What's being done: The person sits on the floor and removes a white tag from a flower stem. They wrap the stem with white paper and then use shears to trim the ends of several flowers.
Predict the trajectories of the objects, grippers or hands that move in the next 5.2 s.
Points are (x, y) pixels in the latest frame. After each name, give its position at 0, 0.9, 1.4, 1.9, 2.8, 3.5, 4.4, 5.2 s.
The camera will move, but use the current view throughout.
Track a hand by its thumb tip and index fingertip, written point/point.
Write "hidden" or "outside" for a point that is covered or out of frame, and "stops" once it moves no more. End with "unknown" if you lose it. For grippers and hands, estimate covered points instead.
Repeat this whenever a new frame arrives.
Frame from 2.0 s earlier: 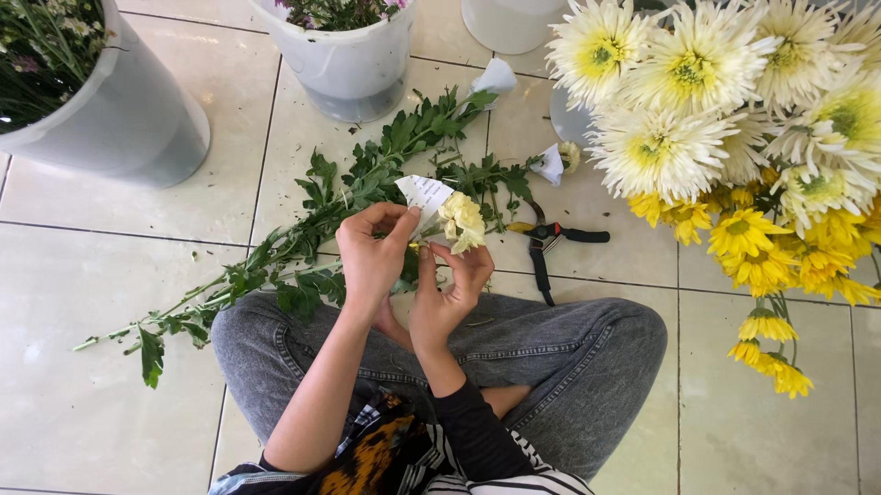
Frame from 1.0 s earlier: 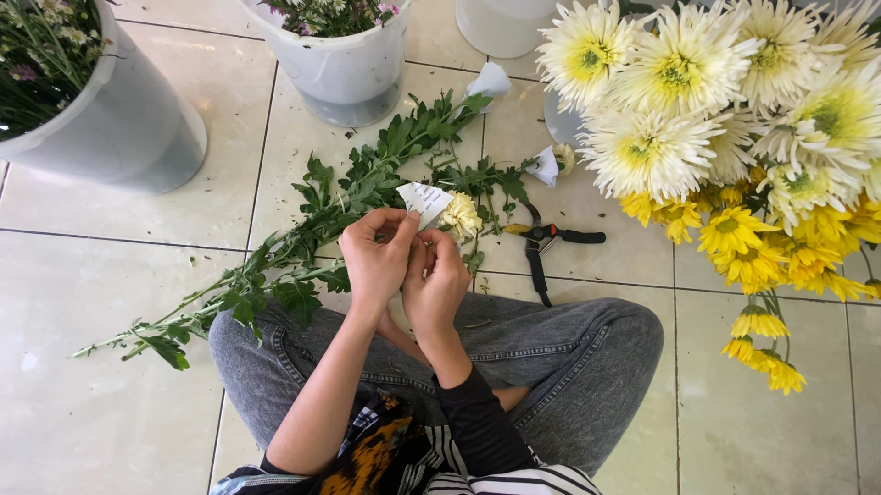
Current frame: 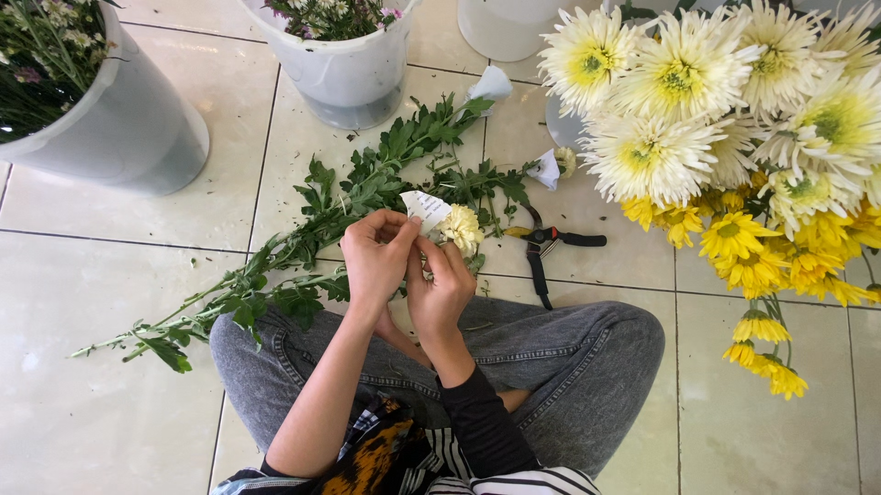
white printed paper wrapper: (425, 210) (418, 220) (420, 217) (419, 221) (422, 226) (418, 230) (417, 236) (409, 240)
left hand: (413, 222)/(417, 228) (410, 231)/(412, 238) (411, 222)/(408, 228) (404, 235)/(419, 237) (420, 266)/(423, 237) (412, 239)/(393, 219) (402, 215)/(390, 193) (426, 257)/(424, 238)
right hand: (413, 240)/(413, 239) (420, 246)/(414, 245) (428, 270)/(423, 272) (440, 255)/(425, 258) (435, 248)/(428, 251) (418, 266)/(419, 257) (424, 262)/(416, 266) (436, 257)/(431, 259)

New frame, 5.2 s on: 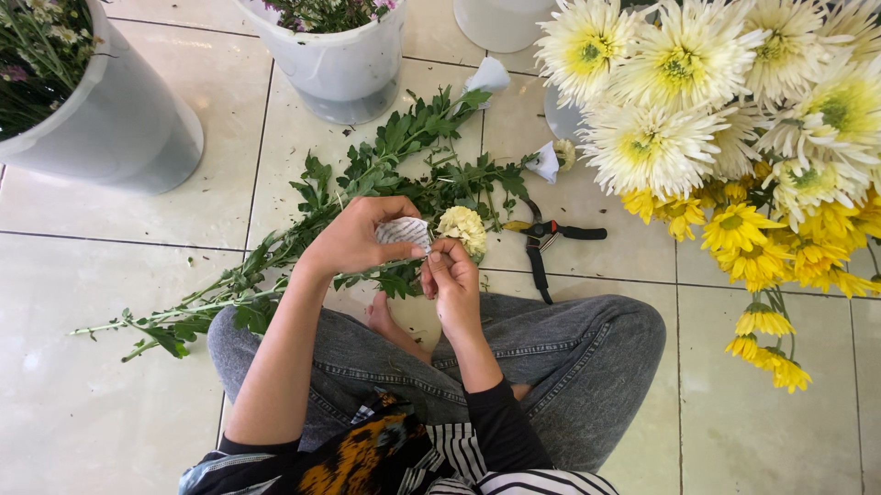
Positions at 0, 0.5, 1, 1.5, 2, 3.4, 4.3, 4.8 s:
white printed paper wrapper: (405, 235) (419, 234) (445, 238) (440, 258) (450, 283) (462, 270) (461, 281) (451, 284)
left hand: (422, 252)/(419, 233) (418, 241)/(426, 227) (389, 193)/(400, 200) (406, 234)/(419, 236) (444, 257)/(450, 255) (436, 248)/(438, 246) (421, 228)/(424, 229) (395, 211)/(406, 213)
right hand: (433, 252)/(428, 253) (427, 252)/(424, 257) (442, 258)/(436, 263) (444, 258)/(442, 255) (430, 277)/(452, 274) (451, 248)/(444, 246) (460, 271)/(466, 264) (457, 272)/(455, 265)

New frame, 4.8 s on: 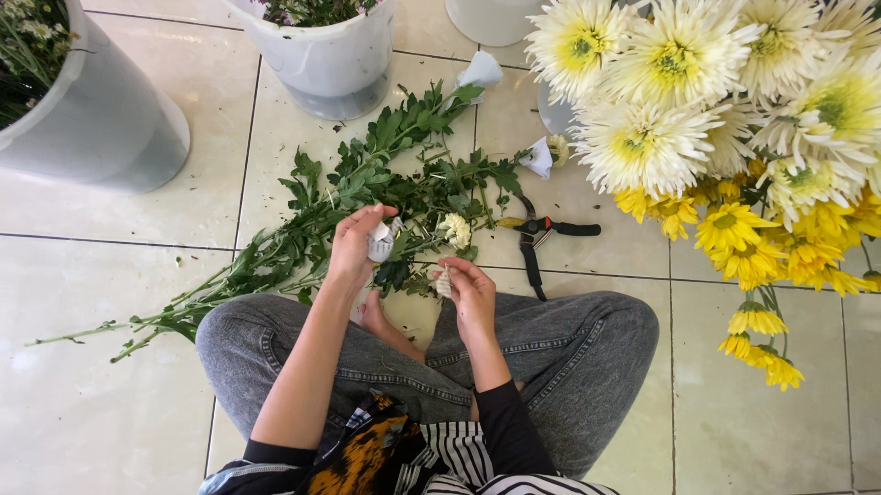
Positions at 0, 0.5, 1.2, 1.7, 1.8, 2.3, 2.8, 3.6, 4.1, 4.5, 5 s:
cream chrysanthemum on a long leafy stem: (282, 278) (282, 278) (294, 283) (321, 257) (317, 264) (312, 290) (310, 298) stops
white printed paper wrapper: (443, 282) (448, 275) (536, 249) (509, 221) (515, 215) (517, 240) stops
left hand: (385, 208)/(396, 210) (445, 287)/(452, 276) (431, 248)/(424, 236) (445, 231)/(446, 229) (445, 250)/(450, 246) (439, 305)/(453, 306) (435, 312)/(449, 313) (429, 317)/(438, 324) (431, 316)/(441, 319) (430, 309)/(444, 308) (437, 309)/(440, 303)
right hand: (450, 269)/(447, 262) (450, 280)/(446, 271) (543, 250)/(548, 248) (516, 227)/(522, 211) (512, 239)/(498, 223) (498, 307)/(466, 276) (513, 313)/(500, 290) (441, 352)/(446, 321) (450, 344)/(474, 282) (489, 326)/(493, 275) (496, 330)/(499, 306)

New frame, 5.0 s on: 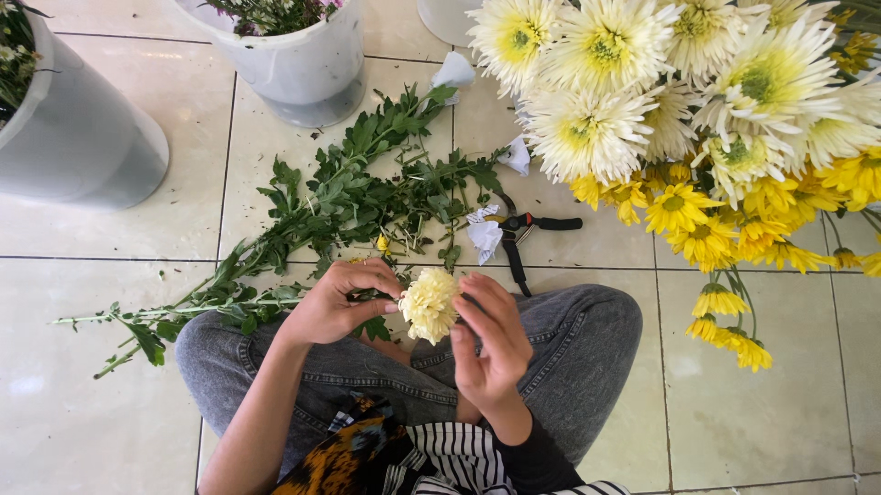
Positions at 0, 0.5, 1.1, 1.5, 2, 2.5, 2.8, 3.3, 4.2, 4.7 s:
cream chrysanthemum on a long leafy stem: (273, 302) (270, 303) (270, 301) (269, 301) (274, 298) (308, 275) (292, 213) (110, 244) (160, 298) (156, 297)
black-handled pruning shears: (518, 227) (518, 227) (518, 227) (518, 227) (518, 227) (518, 227) (518, 227) (525, 231) (459, 265) (470, 268)
left hand: (401, 309)/(404, 303) (404, 309)/(411, 301) (400, 306)/(403, 299) (399, 302)/(404, 295) (415, 289)/(414, 273) (295, 291)/(313, 269) (240, 243)/(277, 232) outside (74, 313)/(35, 309) (99, 305)/(52, 290)
right hand: (455, 326)/(457, 302) (391, 353)/(405, 294) (435, 360)/(446, 313) (445, 349)/(464, 308) (416, 305)/(417, 277) (455, 247)/(444, 227) (495, 269)/(525, 218) (523, 278)/(545, 224) (456, 302)/(446, 268) (482, 306)/(452, 265)

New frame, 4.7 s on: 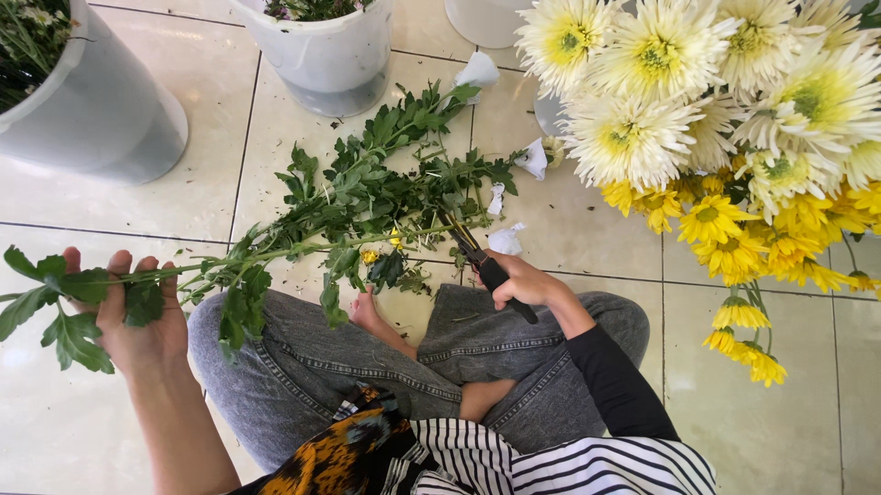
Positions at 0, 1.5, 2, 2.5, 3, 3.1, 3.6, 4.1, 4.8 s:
cream chrysanthemum on a long leafy stem: (172, 272) (223, 255) (213, 269) (212, 264) (217, 263) (217, 263) (235, 265) (218, 265) (222, 265)
black-handled pruning shears: (485, 265) (537, 234) stops
left hand: (116, 276)/(71, 257) (165, 265)/(134, 253) (156, 276)/(127, 267) (158, 279)/(130, 263) (166, 278)/(136, 263) (165, 279)/(138, 264) (195, 275)/(167, 259) (173, 278)/(144, 265) (184, 272)/(157, 263)
right hand: (494, 303)/(465, 261) (490, 225)/(509, 196) (475, 203)/(464, 199) (420, 211)/(429, 187) (449, 200)/(447, 201) (446, 234)/(444, 203) (393, 221)/(389, 221) (435, 232)/(437, 209) (437, 214)/(427, 204)

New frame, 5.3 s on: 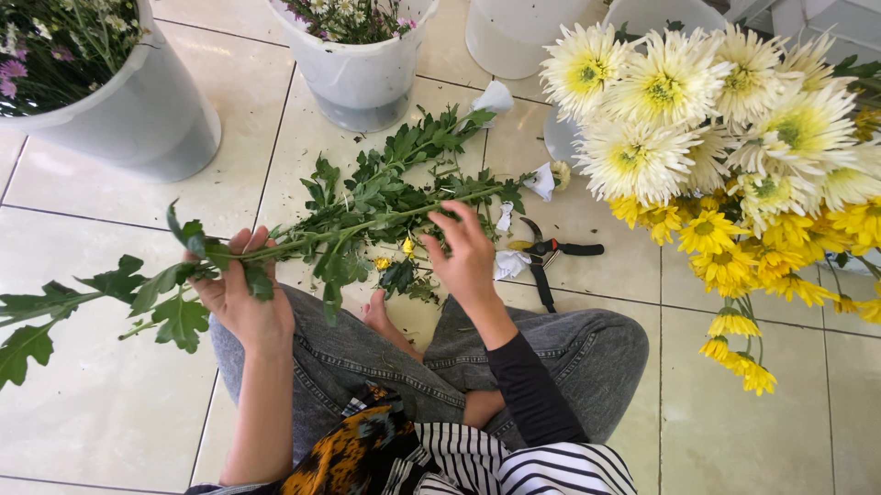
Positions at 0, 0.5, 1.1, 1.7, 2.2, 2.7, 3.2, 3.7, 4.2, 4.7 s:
cream chrysanthemum on a long leafy stem: (248, 257) (311, 140) (443, 158) outside outside (875, 74) (858, 73) (851, 67) stops
left hand: (225, 255)/(194, 246) (327, 147)/(311, 111) (396, 182)/(434, 166) (540, 234)/(507, 146) (820, 275)/outside (828, 247)/(862, 192) (834, 248)/(856, 195) (573, 323)/(583, 307) (374, 195)/(372, 188) (403, 153)/(401, 157)
right hand: (424, 230)/(430, 216) (409, 221)/(380, 173) (448, 210)/(446, 131) outside outside (877, 84)/outside outside (747, 344)/(737, 336) (483, 284)/(477, 279) (476, 268)/(474, 266)

